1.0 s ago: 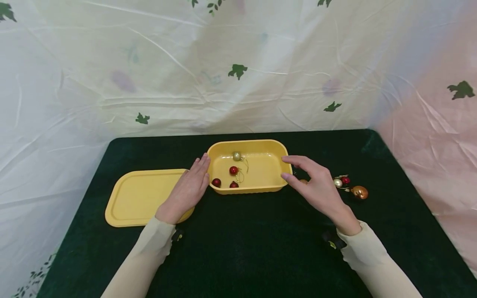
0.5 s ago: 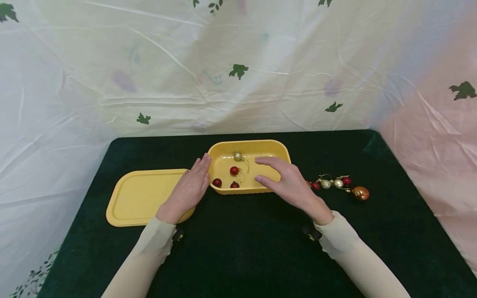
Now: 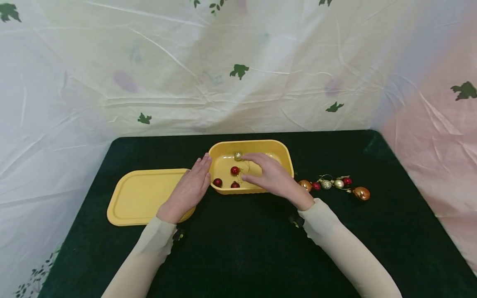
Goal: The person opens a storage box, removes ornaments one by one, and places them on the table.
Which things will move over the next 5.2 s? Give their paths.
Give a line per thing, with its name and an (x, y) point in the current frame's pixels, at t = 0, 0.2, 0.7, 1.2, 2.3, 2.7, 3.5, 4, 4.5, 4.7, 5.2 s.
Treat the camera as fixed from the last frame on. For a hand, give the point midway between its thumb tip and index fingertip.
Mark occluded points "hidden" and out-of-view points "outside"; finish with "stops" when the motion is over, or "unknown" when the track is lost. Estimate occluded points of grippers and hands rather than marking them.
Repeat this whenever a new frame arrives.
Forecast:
small shiny red ball ornament: (235, 171) (235, 171) (235, 171) (234, 170) (240, 163) (249, 162) (270, 164) (293, 162) (312, 167) (319, 169) (335, 178)
right hand: (242, 167) (239, 167) (234, 167) (233, 170) (240, 163) (250, 162) (271, 164) (295, 163) (314, 167) (322, 170) (336, 178)

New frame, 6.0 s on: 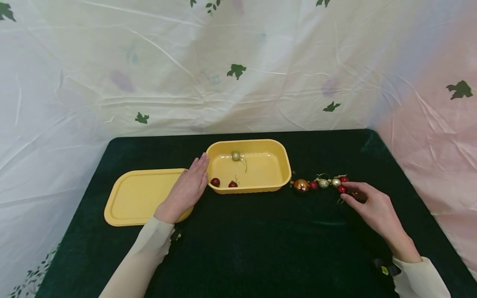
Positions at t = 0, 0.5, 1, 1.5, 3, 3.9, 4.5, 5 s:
small shiny red ball ornament: (342, 189) (338, 192) (335, 194) stops
right hand: (343, 190) (339, 193) (335, 194) (334, 195) (266, 163) (239, 154) (233, 157) (233, 161)

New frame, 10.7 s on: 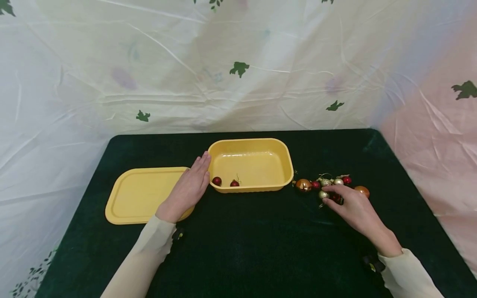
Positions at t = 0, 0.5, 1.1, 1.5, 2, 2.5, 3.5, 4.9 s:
right hand: (323, 195) (323, 196) (325, 184) (300, 178) (263, 178) (242, 173) (230, 177) (227, 182)

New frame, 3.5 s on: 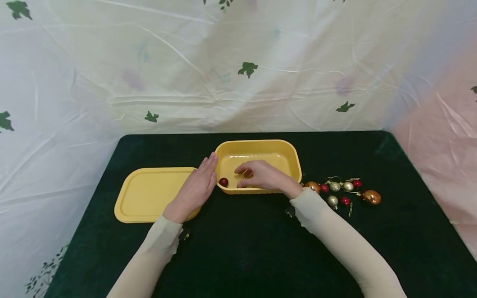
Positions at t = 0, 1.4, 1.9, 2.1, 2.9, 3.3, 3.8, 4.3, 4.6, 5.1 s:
small dark red ball ornament: hidden (241, 179) (240, 178) (242, 176) (260, 172) (275, 173) (294, 177) (309, 187) (316, 194) (321, 203)
right hand: (237, 178) (234, 182) (234, 184) (235, 181) (258, 173) (273, 173) (293, 176) (309, 186) (316, 193) (320, 202)

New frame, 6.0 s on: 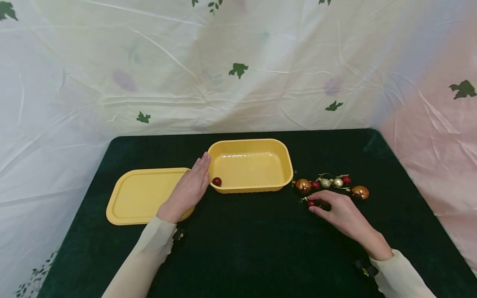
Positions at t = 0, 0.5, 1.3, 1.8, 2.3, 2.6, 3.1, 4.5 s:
right hand: (310, 205) (308, 205) (308, 196) (292, 188) (264, 180) (247, 174) (230, 170) (215, 179)

